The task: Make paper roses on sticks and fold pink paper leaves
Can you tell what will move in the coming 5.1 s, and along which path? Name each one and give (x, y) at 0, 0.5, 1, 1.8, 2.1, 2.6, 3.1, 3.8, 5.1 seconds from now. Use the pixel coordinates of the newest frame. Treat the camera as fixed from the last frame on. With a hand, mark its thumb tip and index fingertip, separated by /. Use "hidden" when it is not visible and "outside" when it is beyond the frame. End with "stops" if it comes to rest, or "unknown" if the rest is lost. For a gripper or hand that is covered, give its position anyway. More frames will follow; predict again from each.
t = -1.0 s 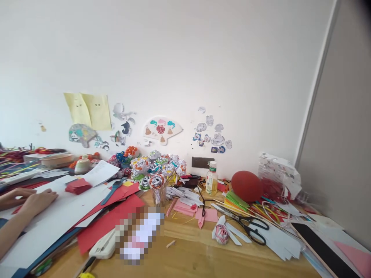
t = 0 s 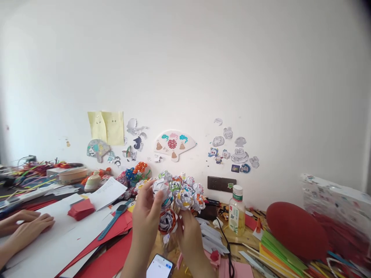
white paper rose with pale pink marks: (161, 191) (162, 189) (184, 197) (157, 190) (165, 187) (172, 190) (173, 189) (176, 191) (198, 202)
wooden stick: hidden hidden hidden (167, 209) (181, 203) (181, 205) (182, 204) (186, 205) (193, 221)
left hand: (159, 189)/(155, 181) (163, 188)/(157, 181) (184, 203)/(180, 186) (146, 187)/(167, 185) (156, 186)/(168, 179) (162, 189)/(166, 179) (166, 188)/(162, 179) (172, 191)/(166, 180) (176, 208)/(181, 191)
right hand: (180, 217)/(173, 209) (178, 212)/(171, 209) (176, 215)/(170, 216) (185, 220)/(171, 214) (192, 211)/(181, 202) (196, 213)/(183, 203) (194, 208)/(183, 213) (196, 210)/(187, 208) (192, 214)/(186, 212)

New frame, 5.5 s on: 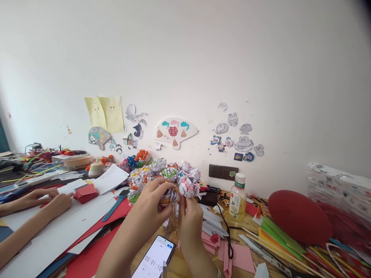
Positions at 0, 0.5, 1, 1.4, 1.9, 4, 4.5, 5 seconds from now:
white paper rose with pale pink marks: (189, 186) (187, 180) (184, 177) (180, 180) (182, 179) hidden hidden hidden
left hand: (169, 201)/(176, 190) (165, 203)/(175, 191) (165, 203)/(178, 185) (167, 201)/(183, 175) (169, 200)/(180, 172) outside/(236, 252) (242, 275)/outside outside
right hand: (185, 196)/(178, 197) (183, 192)/(175, 192) (179, 190)/(174, 188) (177, 192)/(172, 181) (181, 190)/(186, 173) unknown

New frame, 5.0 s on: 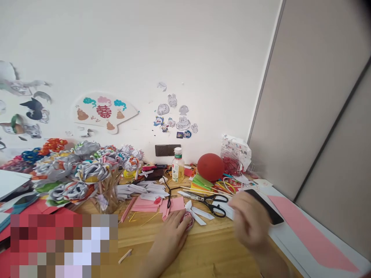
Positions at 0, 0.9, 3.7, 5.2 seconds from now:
pink and white paper rose: (188, 221) (181, 224) (164, 214) (166, 218)
long wooden stick: hidden hidden (224, 227) (204, 242)
left hand: (183, 229)/(192, 219) (183, 230)/(184, 211) (162, 202)/(169, 207) (167, 208)/(173, 217)

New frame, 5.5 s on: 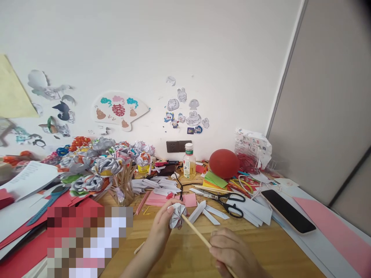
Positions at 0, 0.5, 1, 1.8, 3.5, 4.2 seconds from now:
pink and white paper rose: (177, 215) (168, 204) (165, 218) (171, 230) (156, 180) (134, 153)
long wooden stick: (210, 246) (187, 242) (194, 240) (200, 232) hidden (135, 178)
left hand: (178, 206)/(185, 207) (170, 206)/(171, 192) (167, 230)/(178, 210) (181, 257)/(185, 216) (157, 198)/(155, 162) (132, 154)/(138, 145)
right hand: (219, 266)/(206, 253) (205, 251)/(190, 243) (197, 251)/(186, 254) (205, 235)/(194, 230) (155, 186)/(145, 184) (132, 168)/(127, 173)

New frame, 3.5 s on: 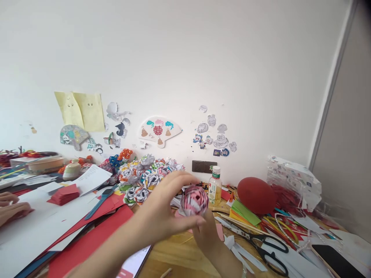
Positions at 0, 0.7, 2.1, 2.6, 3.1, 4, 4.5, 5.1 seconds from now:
pink and white paper rose: (195, 201) (174, 170) (167, 173) (167, 174) (167, 173) (167, 174) (166, 174) (162, 174)
left hand: (204, 222)/(202, 185) (175, 172)/(179, 164) (160, 180)/(171, 168) (162, 187)/(174, 168) (156, 184)/(174, 168) (154, 181)/(169, 167) stops
right hand: (189, 205)/(180, 201) (170, 184)/(164, 187) (162, 189)/(157, 184) (163, 187)/(159, 186) (165, 180)/(174, 165) (168, 182)/(169, 167) (166, 181)/(169, 165) (164, 182)/(166, 165)

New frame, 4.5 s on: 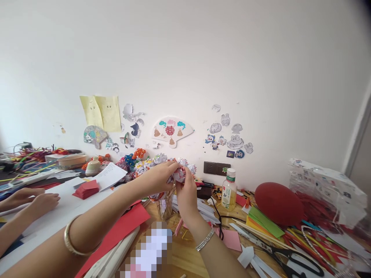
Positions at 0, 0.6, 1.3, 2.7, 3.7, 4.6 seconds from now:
left hand: (169, 183)/(181, 171) (167, 183)/(182, 169) (166, 182)/(181, 174) (164, 178)/(176, 169) (148, 188)/(149, 181) (166, 217)/(164, 208)
right hand: (180, 182)/(182, 166) (177, 182)/(179, 165) (177, 184)/(180, 169) (175, 180)/(179, 172) (178, 178)/(176, 170) (186, 176)/(184, 164)

